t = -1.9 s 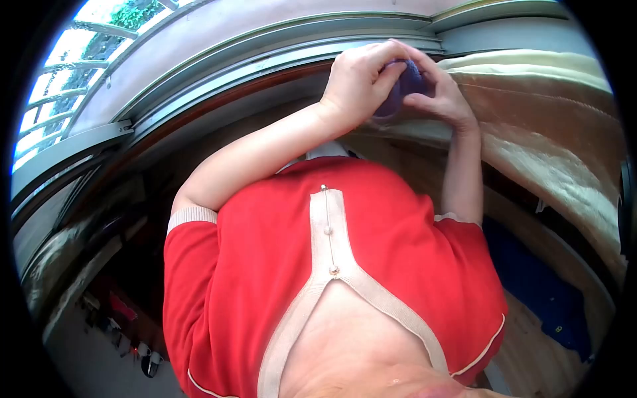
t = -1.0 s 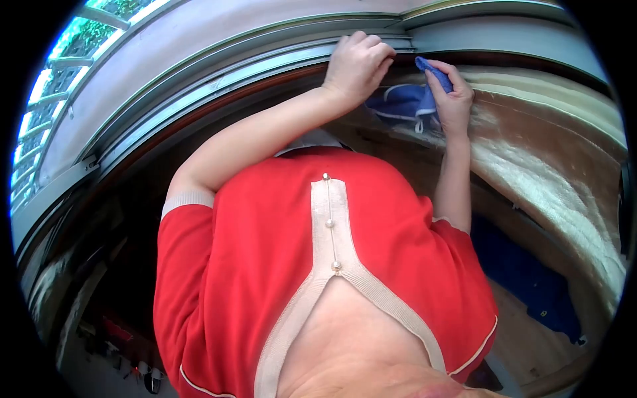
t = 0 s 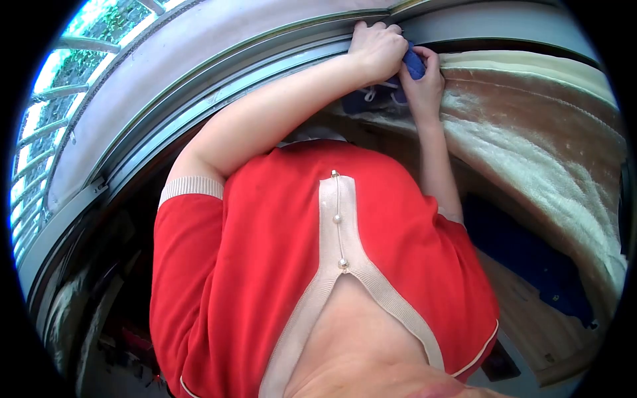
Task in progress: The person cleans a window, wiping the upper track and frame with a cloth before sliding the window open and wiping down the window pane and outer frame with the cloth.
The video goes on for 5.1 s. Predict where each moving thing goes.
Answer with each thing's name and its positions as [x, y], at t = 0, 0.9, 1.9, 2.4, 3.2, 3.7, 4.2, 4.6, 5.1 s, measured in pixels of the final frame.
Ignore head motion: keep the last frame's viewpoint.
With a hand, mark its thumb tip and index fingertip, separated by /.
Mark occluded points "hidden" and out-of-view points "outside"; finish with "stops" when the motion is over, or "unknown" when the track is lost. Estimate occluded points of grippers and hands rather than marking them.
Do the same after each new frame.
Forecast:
blue cloth with white trim: [388, 88] [385, 81] [384, 88] [353, 97] [295, 119] [194, 181] [173, 191] [204, 189] [218, 185]
left hand: [392, 53]/[400, 48] [391, 48]/[401, 44] [285, 117]/[298, 107] [263, 145]/[273, 137] [502, 295]/[506, 221] [443, 327]/[422, 263] [495, 235]/[478, 146] [402, 251]/[420, 194] [226, 196]/[193, 193]
right hand: [399, 59]/[419, 46] [406, 59]/[410, 47] [420, 51]/[421, 51] [370, 54]/[377, 51] [292, 79]/[296, 71] [175, 149]/[173, 140] [143, 163]/[140, 152] [182, 151]/[175, 143] [189, 146]/[177, 144]

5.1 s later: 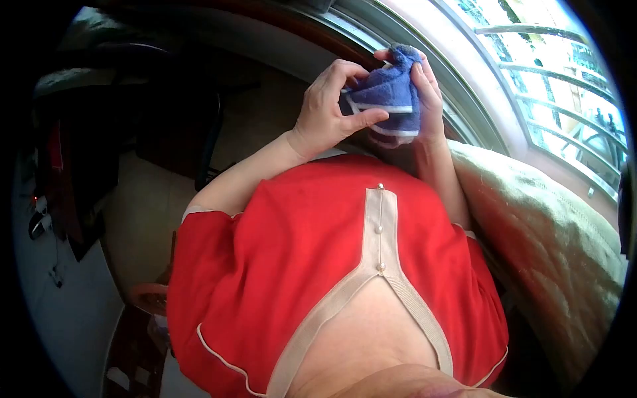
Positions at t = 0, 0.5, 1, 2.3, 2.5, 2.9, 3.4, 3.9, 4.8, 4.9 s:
blue cloth with white trim: [390, 96] [380, 88] [415, 124] [492, 177] [488, 206] [488, 192] [467, 190] stops
left hand: [381, 105]/[369, 76] [305, 54]/[314, 45] [430, 108]/[430, 103] [475, 187]/[494, 181] [462, 162]/[467, 163] [410, 46]/[419, 46] [404, 64]/[414, 65] [394, 69]/[404, 68] [388, 65]/[398, 64] [388, 66]/[398, 65]
right hand: [421, 64]/[401, 49] [434, 98]/[425, 85] [446, 133]/[442, 126] [517, 169]/[515, 159] [527, 217]/[531, 216] [512, 188]/[518, 187] [502, 191]/[503, 189] [501, 198]/[504, 193] [494, 195]/[500, 189] [495, 193]/[499, 187]

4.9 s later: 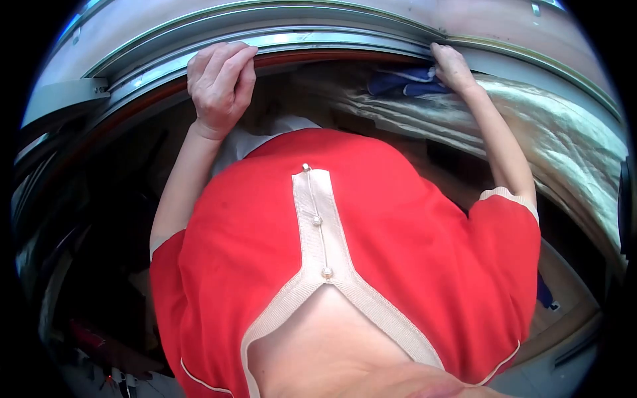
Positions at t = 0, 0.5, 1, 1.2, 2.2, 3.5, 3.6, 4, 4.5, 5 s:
blue cloth with white trim: [410, 82] [385, 74] [385, 82] [266, 113] [179, 155] [301, 125] [276, 123] [146, 178] [167, 162] [198, 138]
left hand: [248, 56]/[254, 49] [238, 70]/[247, 64] [151, 160]/[151, 154] [119, 202]/[116, 200] [134, 225]/[130, 224] [53, 264]/[58, 264] [55, 264]/[59, 262] [56, 290]/[61, 283] [57, 299]/[62, 294] [55, 304]/[62, 297]
right hand: [439, 62]/[438, 55] [428, 58]/[428, 49] [395, 49]/[391, 37] [292, 69]/[290, 50] [195, 96]/[194, 68] [303, 62]/[306, 53] [273, 56]/[276, 50] [142, 130]/[136, 117] [192, 84]/[209, 64] [190, 99]/[163, 82]

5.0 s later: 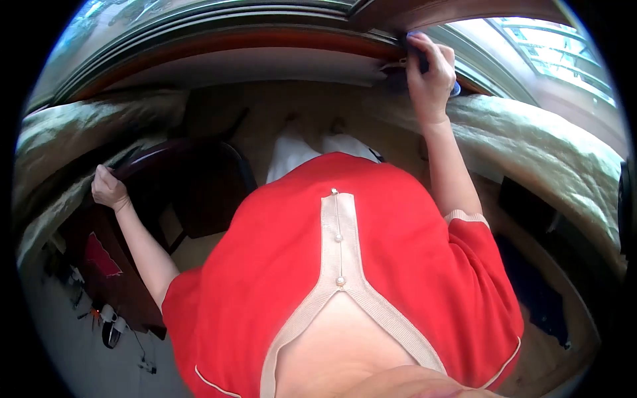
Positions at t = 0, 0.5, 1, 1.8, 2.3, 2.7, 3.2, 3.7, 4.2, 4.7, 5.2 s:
blue cloth with white trim: [410, 72] [421, 79] [425, 81] [451, 90] [450, 86] [460, 106] [489, 119] [494, 121] [503, 121] [514, 124] [496, 116]
left hand: [99, 166]/[110, 169] [102, 169]/[99, 171] [174, 132]/[171, 129] [258, 81]/[259, 77] [277, 77]/[278, 75] [304, 82]/[306, 78] [313, 86]/[315, 82] [313, 78]/[314, 76] [335, 87]/[337, 84] [315, 98]/[317, 93] [312, 97]/[313, 93]
right hand: [413, 54]/[413, 39] [447, 61]/[447, 48] [430, 50]/[426, 38] [481, 81]/[483, 71] [468, 72]/[466, 67] [486, 90]/[487, 84] [523, 113]/[523, 111] [523, 117]/[524, 112] [530, 118]/[532, 117] [544, 135]/[541, 132] [519, 100]/[522, 104]

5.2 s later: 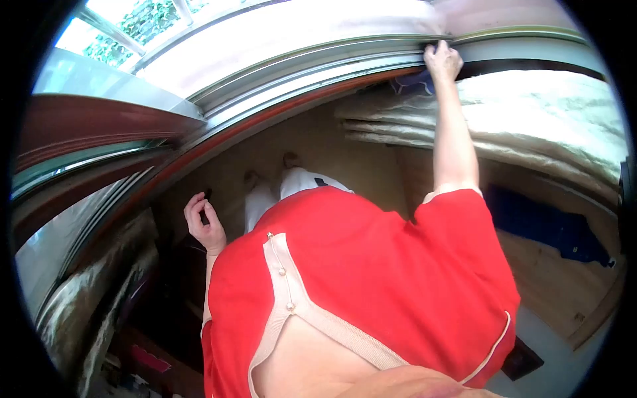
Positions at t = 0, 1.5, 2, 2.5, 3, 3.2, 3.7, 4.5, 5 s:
blue cloth with white trim: [416, 80] [424, 73] [352, 78] [301, 100] [318, 92] [301, 101] [290, 103] [246, 134] [263, 114]
left hand: [207, 203]/[205, 200] [199, 223]/[199, 222] [185, 226]/[183, 224] [188, 241]/[186, 238] [198, 238]/[197, 234] [201, 212]/[202, 209] [197, 235]/[196, 232] [205, 240]/[203, 238] [217, 224]/[215, 221]
right hand: [431, 45]/[438, 47] [437, 47]/[444, 50] [306, 70]/[319, 75] [321, 70]/[338, 69] [277, 83]/[303, 81] [286, 86]/[298, 80] [218, 112]/[236, 105] [239, 116]/[251, 98] [225, 141]/[227, 111]

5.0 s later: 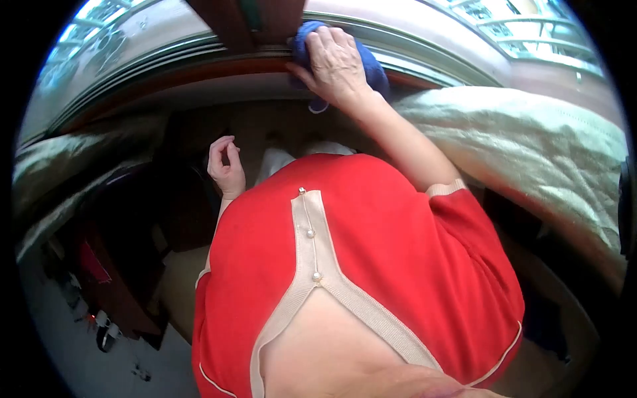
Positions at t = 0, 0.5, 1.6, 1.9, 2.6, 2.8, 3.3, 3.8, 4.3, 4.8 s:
blue cloth with white trim: [336, 60] [434, 96] [452, 98] [457, 109] [489, 108] [486, 110] [477, 100] [476, 97] [400, 72] [388, 61]
left hand: [231, 145]/[232, 141] [244, 145]/[246, 141] [250, 119]/[252, 116] [245, 126]/[246, 123] [242, 122]/[244, 119] [240, 121]/[241, 117] [241, 114]/[243, 111] [236, 127]/[237, 125] [234, 117]/[234, 116] [212, 138]/[213, 136]
right hand: [291, 65]/[309, 41] [446, 79]/[459, 77] [485, 83]/[474, 76] [499, 111]/[490, 95] [497, 105]/[500, 108] [487, 97]/[493, 105] [476, 98]/[481, 101] [472, 96]/[475, 100] [406, 72]/[409, 69] [390, 59]/[394, 58]

